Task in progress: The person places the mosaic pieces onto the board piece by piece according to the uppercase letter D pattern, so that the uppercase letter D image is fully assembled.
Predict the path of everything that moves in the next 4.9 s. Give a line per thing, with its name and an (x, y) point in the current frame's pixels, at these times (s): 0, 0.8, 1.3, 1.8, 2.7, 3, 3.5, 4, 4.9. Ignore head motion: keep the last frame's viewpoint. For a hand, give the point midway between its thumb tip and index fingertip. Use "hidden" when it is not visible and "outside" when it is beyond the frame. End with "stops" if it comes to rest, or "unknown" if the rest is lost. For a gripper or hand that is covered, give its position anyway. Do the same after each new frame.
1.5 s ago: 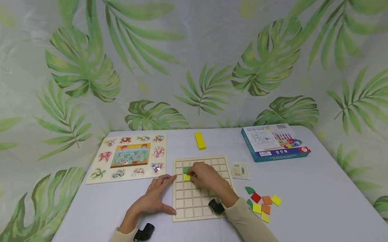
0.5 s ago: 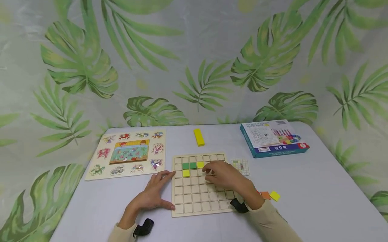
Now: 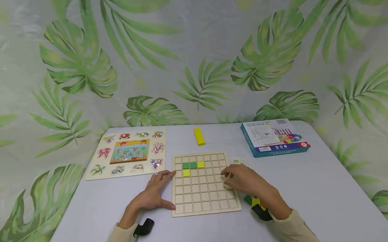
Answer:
yellow square tile: (275, 195) (275, 195) (275, 195) (275, 195) (275, 194) (275, 194) (254, 184) (224, 179) (187, 180)
right hand: (225, 178) (255, 187) (268, 190) (274, 190) (274, 193) (274, 192) (255, 182) (226, 177) (192, 176)

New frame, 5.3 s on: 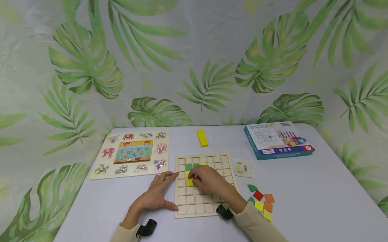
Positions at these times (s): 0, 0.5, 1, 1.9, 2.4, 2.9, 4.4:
yellow square tile: (259, 206) (259, 206) (259, 206) (259, 206) (259, 206) (259, 206) (248, 202)
right hand: (193, 179) (195, 183) (198, 187) (234, 200) (251, 202) (257, 206) (248, 199)

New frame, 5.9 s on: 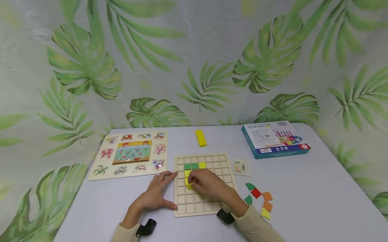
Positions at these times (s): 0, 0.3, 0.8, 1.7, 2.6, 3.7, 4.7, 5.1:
right hand: (193, 184) (190, 186) (192, 190) (192, 186) (231, 187) (264, 190) (265, 195) (266, 195)

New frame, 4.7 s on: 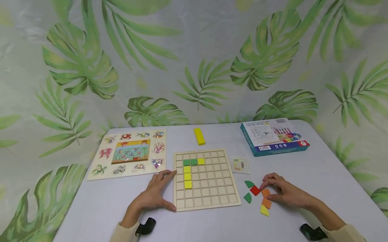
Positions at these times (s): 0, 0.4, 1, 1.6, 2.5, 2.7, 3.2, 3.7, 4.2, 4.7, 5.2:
orange square tile: (266, 193) (266, 193) (267, 193) (267, 193) (253, 190) (248, 189) (234, 188) (213, 184) (195, 187) (191, 192) (189, 194)
right hand: (264, 193) (265, 193) (265, 192) (264, 193) (251, 187) (247, 187) (233, 186) (214, 181) (196, 186) (192, 188) (191, 191)

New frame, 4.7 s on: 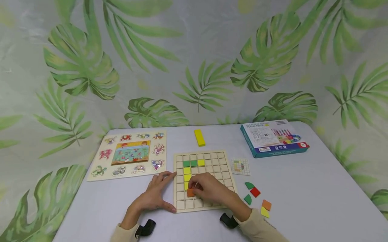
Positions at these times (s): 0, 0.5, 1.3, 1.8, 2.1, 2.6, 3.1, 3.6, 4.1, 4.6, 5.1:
orange square tile: (266, 205) (266, 205) (266, 205) (266, 205) (266, 205) (266, 205) (266, 205) (266, 204) (266, 204) (264, 203) (252, 196)
right hand: (192, 189) (191, 192) (196, 196) (218, 199) (232, 200) (252, 203) (263, 203) (264, 205) (265, 204) (262, 203) (251, 195)

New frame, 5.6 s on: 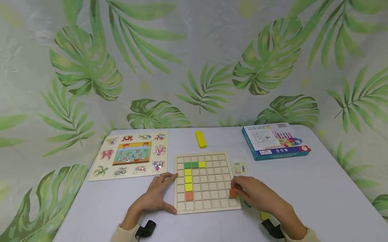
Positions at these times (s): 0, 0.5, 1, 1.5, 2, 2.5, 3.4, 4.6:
orange square tile: (233, 193) (213, 186) (202, 190) (199, 193) stops
right hand: (235, 190) (214, 183) (204, 187) (201, 190) (200, 192) (200, 194) (208, 196) (255, 214)

